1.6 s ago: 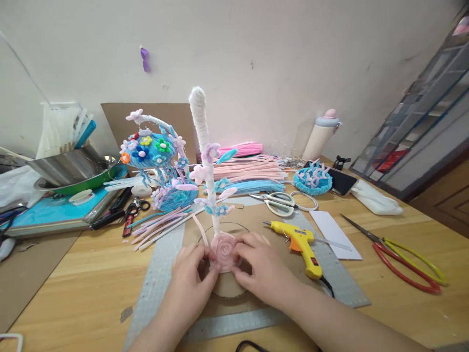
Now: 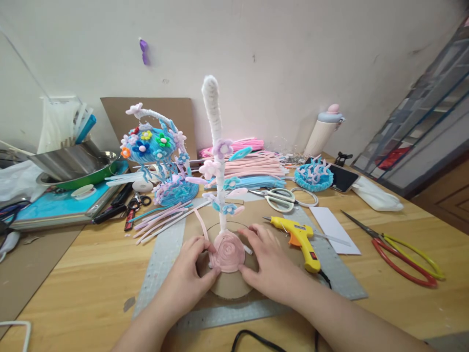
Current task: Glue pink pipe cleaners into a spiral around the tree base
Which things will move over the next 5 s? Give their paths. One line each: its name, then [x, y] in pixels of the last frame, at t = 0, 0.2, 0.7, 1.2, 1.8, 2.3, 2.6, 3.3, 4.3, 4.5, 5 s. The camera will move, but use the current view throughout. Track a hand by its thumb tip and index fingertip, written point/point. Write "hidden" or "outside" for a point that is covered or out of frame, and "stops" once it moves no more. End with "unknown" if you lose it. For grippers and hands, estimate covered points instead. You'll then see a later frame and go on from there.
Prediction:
right hand: [245, 265]/[237, 234] [245, 265]/[237, 234] [248, 261]/[236, 237] [245, 265]/[233, 239] [245, 270]/[231, 240] [253, 239]/[252, 248] [259, 251]/[251, 256] [249, 282]/[249, 296] [237, 272]/[224, 237] [234, 282]/[217, 245] [232, 300]/[215, 262]

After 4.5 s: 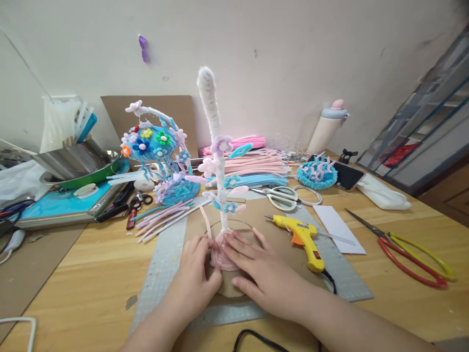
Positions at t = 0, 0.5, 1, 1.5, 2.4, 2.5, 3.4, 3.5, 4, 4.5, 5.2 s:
white pipe-cleaner tree on round cardboard base: [222, 197] [223, 196] [222, 196] [223, 197] [222, 195] [221, 196] [221, 196] [222, 196] [222, 196] [223, 197] [207, 191]
pale pink pipe cleaner: [207, 224] [205, 226] [204, 225] [204, 226] [206, 228] [204, 227] [200, 230] [200, 230] [201, 230] [200, 230] [232, 273]
left hand: [215, 264]/[221, 254] [214, 265]/[220, 252] [214, 265]/[219, 249] [214, 264]/[220, 248] [215, 265]/[218, 248] [215, 265]/[218, 248] [215, 264]/[212, 233] [216, 264]/[212, 231] [216, 264]/[212, 231] [216, 264]/[212, 232] [201, 283]/[210, 247]
right hand: [236, 281]/[218, 244] [233, 299]/[216, 261] [239, 275]/[224, 239] [235, 296]/[217, 258] [247, 251]/[234, 232] [254, 239]/[243, 233] [222, 309]/[214, 249] [219, 309]/[213, 249] [219, 309]/[212, 250] [218, 310]/[211, 252] [263, 272]/[250, 236]

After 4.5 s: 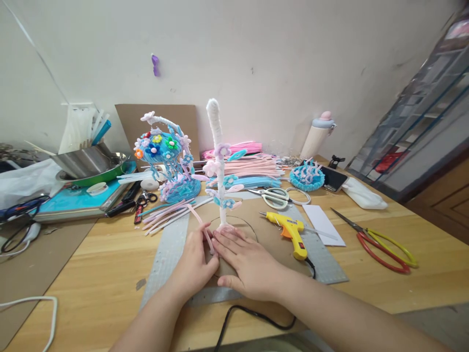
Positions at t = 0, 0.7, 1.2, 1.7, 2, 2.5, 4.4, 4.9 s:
white pipe-cleaner tree on round cardboard base: [222, 196] [208, 189] [201, 199] [193, 212] [192, 210] stops
pale pink pipe cleaner: [202, 223] [229, 260] [229, 260] [229, 260] [229, 260] [238, 257] [228, 259] [228, 259]
left hand: [215, 251]/[212, 224] [202, 267]/[210, 237] [211, 275]/[219, 246] [218, 290]/[223, 263] [219, 282]/[228, 261] [233, 269]/[245, 273] unknown
right hand: [217, 285]/[211, 240] [256, 258]/[245, 228] [257, 257]/[249, 235] [259, 250]/[245, 240] [256, 252]/[239, 244] [259, 257]/[238, 245] [290, 237]/[299, 237] [302, 239]/[292, 232]

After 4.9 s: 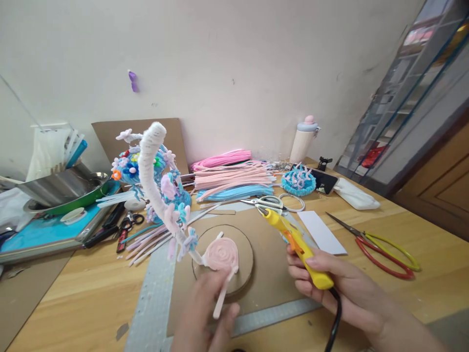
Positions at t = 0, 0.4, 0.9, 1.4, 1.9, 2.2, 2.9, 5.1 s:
white pipe-cleaner tree on round cardboard base: [178, 233] [178, 232] [179, 231] [180, 232] [186, 222] [184, 224] [235, 217] [181, 263]
yellow hot glue gun: [295, 241] [298, 238] [272, 253] [271, 231] [290, 265] [265, 233] [286, 246] [268, 235]
pale pink pipe cleaner: [222, 293] [225, 288] [229, 281] [162, 288] stops
right hand: [302, 261]/[290, 251] [294, 250]/[280, 245] [268, 262]/[274, 276] [261, 243]/[256, 231] [277, 272]/[270, 259] [255, 242]/[249, 235] [273, 255]/[270, 247] [263, 245]/[259, 246]

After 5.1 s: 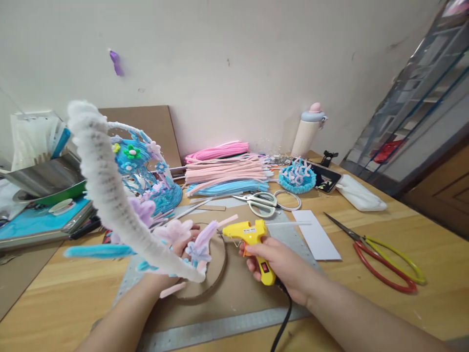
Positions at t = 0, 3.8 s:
yellow hot glue gun: [251, 238] [245, 251]
right hand: [245, 248]/[241, 249] [238, 258]/[243, 267]

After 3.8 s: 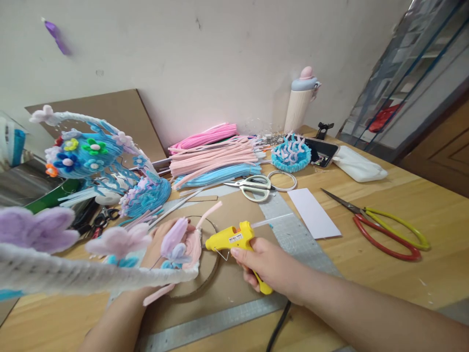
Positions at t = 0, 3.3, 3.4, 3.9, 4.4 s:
white pipe-cleaner tree on round cardboard base: hidden hidden hidden [145, 257] [158, 240]
yellow hot glue gun: [237, 242] [234, 260] [238, 250] [247, 213] [247, 218]
right hand: [230, 250]/[237, 259] [234, 274]/[235, 278] [236, 262]/[241, 273] [250, 225]/[252, 229] [203, 223]/[198, 224]

